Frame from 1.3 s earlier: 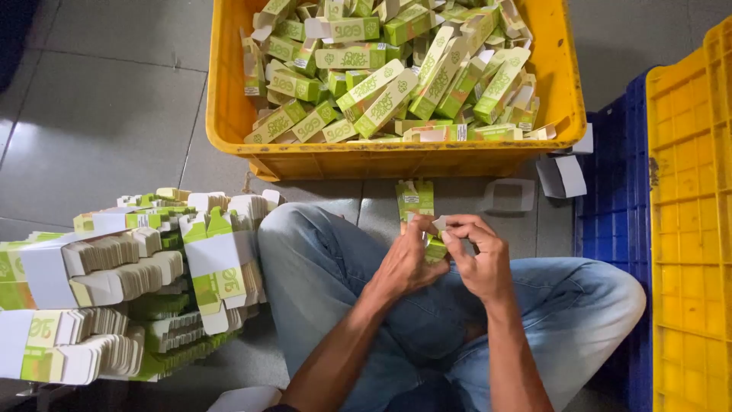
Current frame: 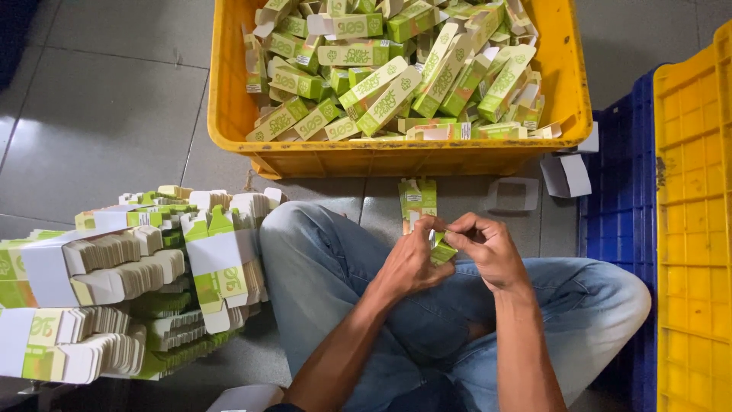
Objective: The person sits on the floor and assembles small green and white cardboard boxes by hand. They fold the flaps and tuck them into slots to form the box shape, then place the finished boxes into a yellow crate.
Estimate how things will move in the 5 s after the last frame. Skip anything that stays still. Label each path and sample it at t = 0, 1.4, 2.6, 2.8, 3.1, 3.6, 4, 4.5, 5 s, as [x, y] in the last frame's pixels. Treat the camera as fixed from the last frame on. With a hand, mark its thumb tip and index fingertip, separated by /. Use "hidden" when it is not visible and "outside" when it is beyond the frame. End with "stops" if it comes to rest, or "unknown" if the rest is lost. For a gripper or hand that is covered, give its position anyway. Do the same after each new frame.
small green and white cardboard box: [440, 246] [431, 234] [445, 193] [431, 212] [430, 214] [417, 212] [429, 196] [359, 73] [359, 73]
left hand: [454, 257]/[438, 230] [443, 252]/[429, 217] [446, 232]/[406, 189] [446, 237]/[433, 196] [452, 241]/[440, 200] [441, 234]/[430, 199] [443, 228]/[398, 182] [434, 219]/[411, 195] [433, 224]/[414, 200]
right hand: [444, 235]/[449, 237] [429, 241]/[435, 224] [451, 207]/[485, 187] [438, 223]/[446, 199] [441, 224]/[447, 201] [432, 228]/[434, 209] [459, 214]/[490, 224] [432, 214]/[445, 192] [428, 233]/[439, 230]

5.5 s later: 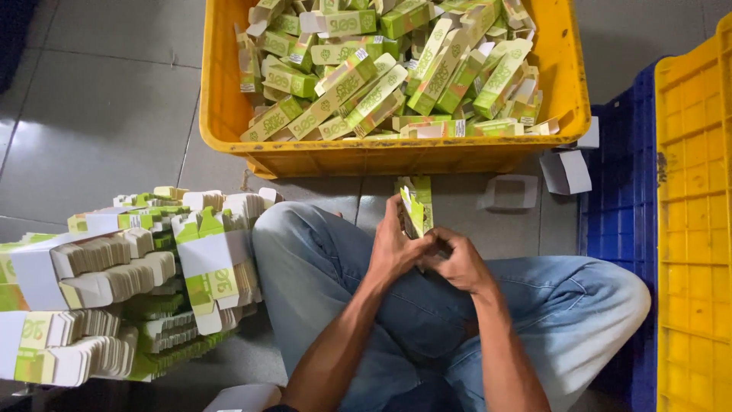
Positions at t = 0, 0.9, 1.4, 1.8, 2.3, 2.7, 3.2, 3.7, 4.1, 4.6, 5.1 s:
small green and white cardboard box: [414, 220] [425, 224] [433, 227] [435, 230] [434, 235] [436, 242] [437, 241] [437, 243] [428, 241] [428, 233] [428, 231]
left hand: [438, 238]/[407, 197] [434, 239]/[415, 211] [436, 242]/[433, 212] [436, 247]/[431, 215] [447, 249]/[434, 228] [452, 251]/[433, 227] [451, 254]/[434, 219] [449, 258]/[438, 222] [439, 256]/[429, 217] [438, 249]/[426, 213] [436, 247]/[426, 208]
right hand: [415, 261]/[421, 248] [431, 233]/[438, 218] [449, 229]/[457, 210] [437, 226]/[449, 215] [444, 227]/[440, 233] [445, 233]/[446, 231] [442, 234]/[444, 231] [443, 234]/[444, 234] [428, 241]/[429, 234] [423, 240]/[429, 220] [422, 243]/[430, 220]

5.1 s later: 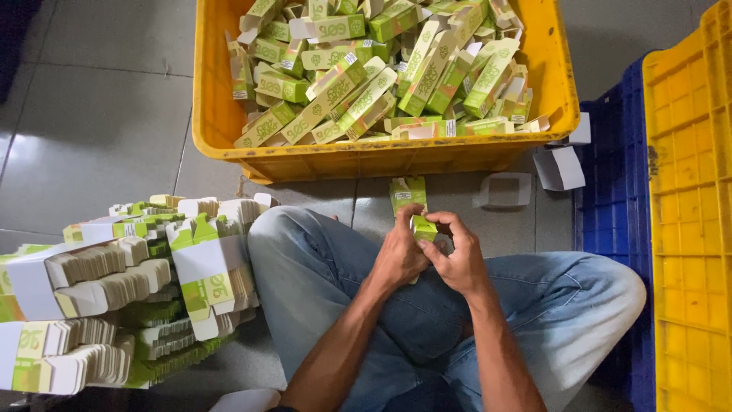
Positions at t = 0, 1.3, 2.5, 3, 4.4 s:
small green and white cardboard box: [423, 229] [441, 222] [367, 128] stops
small green and white cardboard box: hidden hidden [409, 206] [410, 212] [415, 225]
left hand: [432, 246]/[422, 207] [441, 243]/[421, 199] [419, 217]/[400, 191] [416, 213]/[400, 200] [447, 236]/[424, 227]
right hand: [418, 242]/[426, 219] [450, 222]/[469, 209] [406, 207]/[418, 190] [417, 216]/[428, 201] [456, 226]/[443, 214]

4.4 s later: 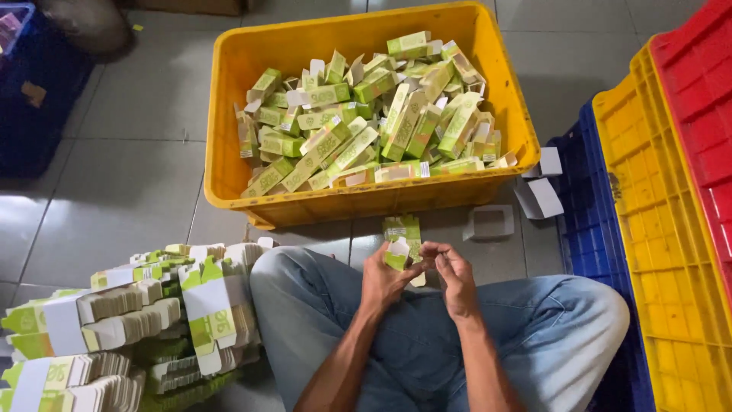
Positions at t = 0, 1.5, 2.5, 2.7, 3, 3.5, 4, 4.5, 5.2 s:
small green and white cardboard box: [398, 255] [415, 273] [438, 268] [429, 270] [414, 264] [415, 273] [412, 274] [414, 270] [236, 100]
small green and white cardboard box: hidden hidden hidden hidden hidden hidden hidden [386, 239] [404, 243]
left hand: [430, 265]/[409, 259] [436, 277]/[414, 254] [447, 279]/[432, 239] [439, 279]/[423, 261] [430, 270]/[421, 256] [433, 281]/[419, 266] [435, 283]/[420, 264] [425, 279]/[416, 257] [403, 241]/[389, 224]
right hand: [438, 256]/[427, 246] [429, 270]/[425, 263] [447, 258]/[447, 260] [438, 262]/[437, 263] [418, 273]/[419, 253] [428, 265]/[429, 259] [422, 265]/[421, 265] [413, 279]/[428, 256] [411, 256]/[425, 255]

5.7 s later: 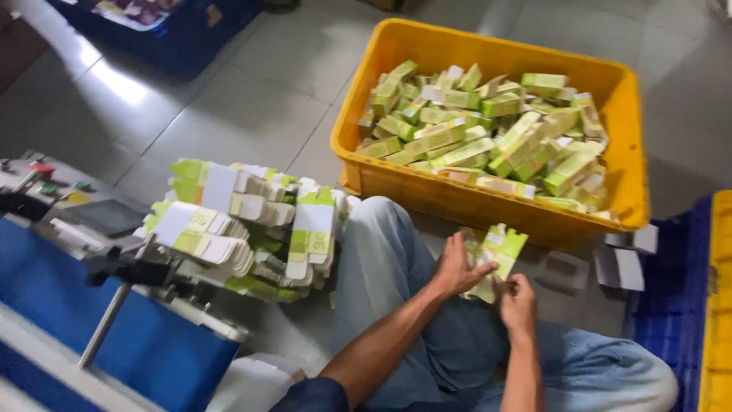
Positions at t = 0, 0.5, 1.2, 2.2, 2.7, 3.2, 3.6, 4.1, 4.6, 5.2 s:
small green and white cardboard box: [495, 261] [492, 250] [511, 276] [507, 275] [508, 273] [509, 273] [500, 272] [505, 281] [528, 274] [555, 104]
left hand: [495, 266]/[471, 234] [498, 276]/[479, 250] [497, 301]/[496, 274] [496, 299]/[502, 264] [501, 301]/[503, 265] [503, 300]/[503, 263] [501, 303]/[499, 264] [484, 304]/[482, 266] [505, 301]/[498, 255] [493, 278]/[485, 240]
right hand: [498, 279]/[502, 282] [499, 287]/[498, 277] [514, 282]/[517, 271] [510, 273]/[514, 270] [511, 273]/[515, 267] [515, 272]/[517, 270] [510, 283]/[506, 282] [497, 293]/[493, 282] [505, 290]/[515, 279] [523, 217]/[541, 203]

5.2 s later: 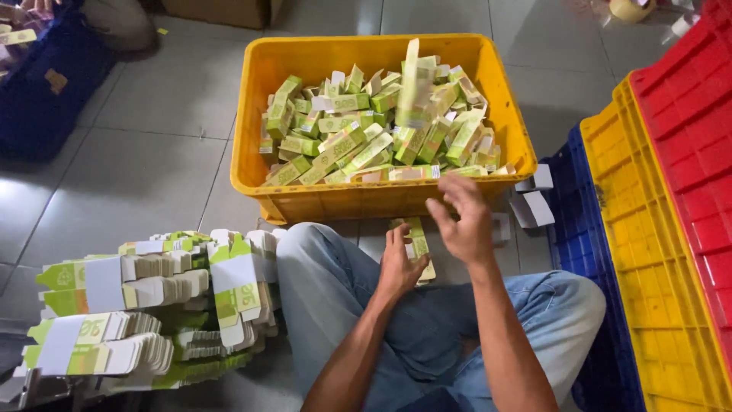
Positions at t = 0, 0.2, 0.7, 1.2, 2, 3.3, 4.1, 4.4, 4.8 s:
small green and white cardboard box: [416, 246] [416, 246] [421, 248] [419, 240] [437, 256] [423, 251] [383, 152] stops
left hand: [427, 259]/[409, 226] [421, 251]/[408, 225] [428, 256]/[411, 231] [434, 258]/[420, 240] [446, 271]/[434, 243] [438, 268]/[418, 236] [417, 240]/[400, 219] [419, 245]/[403, 223] [437, 255]/[396, 221]
right hand: [426, 199]/[439, 180] [421, 249]/[441, 233] [430, 262]/[437, 258] [439, 260]/[443, 258] [445, 249]/[442, 250] [431, 264]/[436, 238] [418, 261]/[431, 258] [423, 262]/[430, 262] [424, 266]/[424, 269]

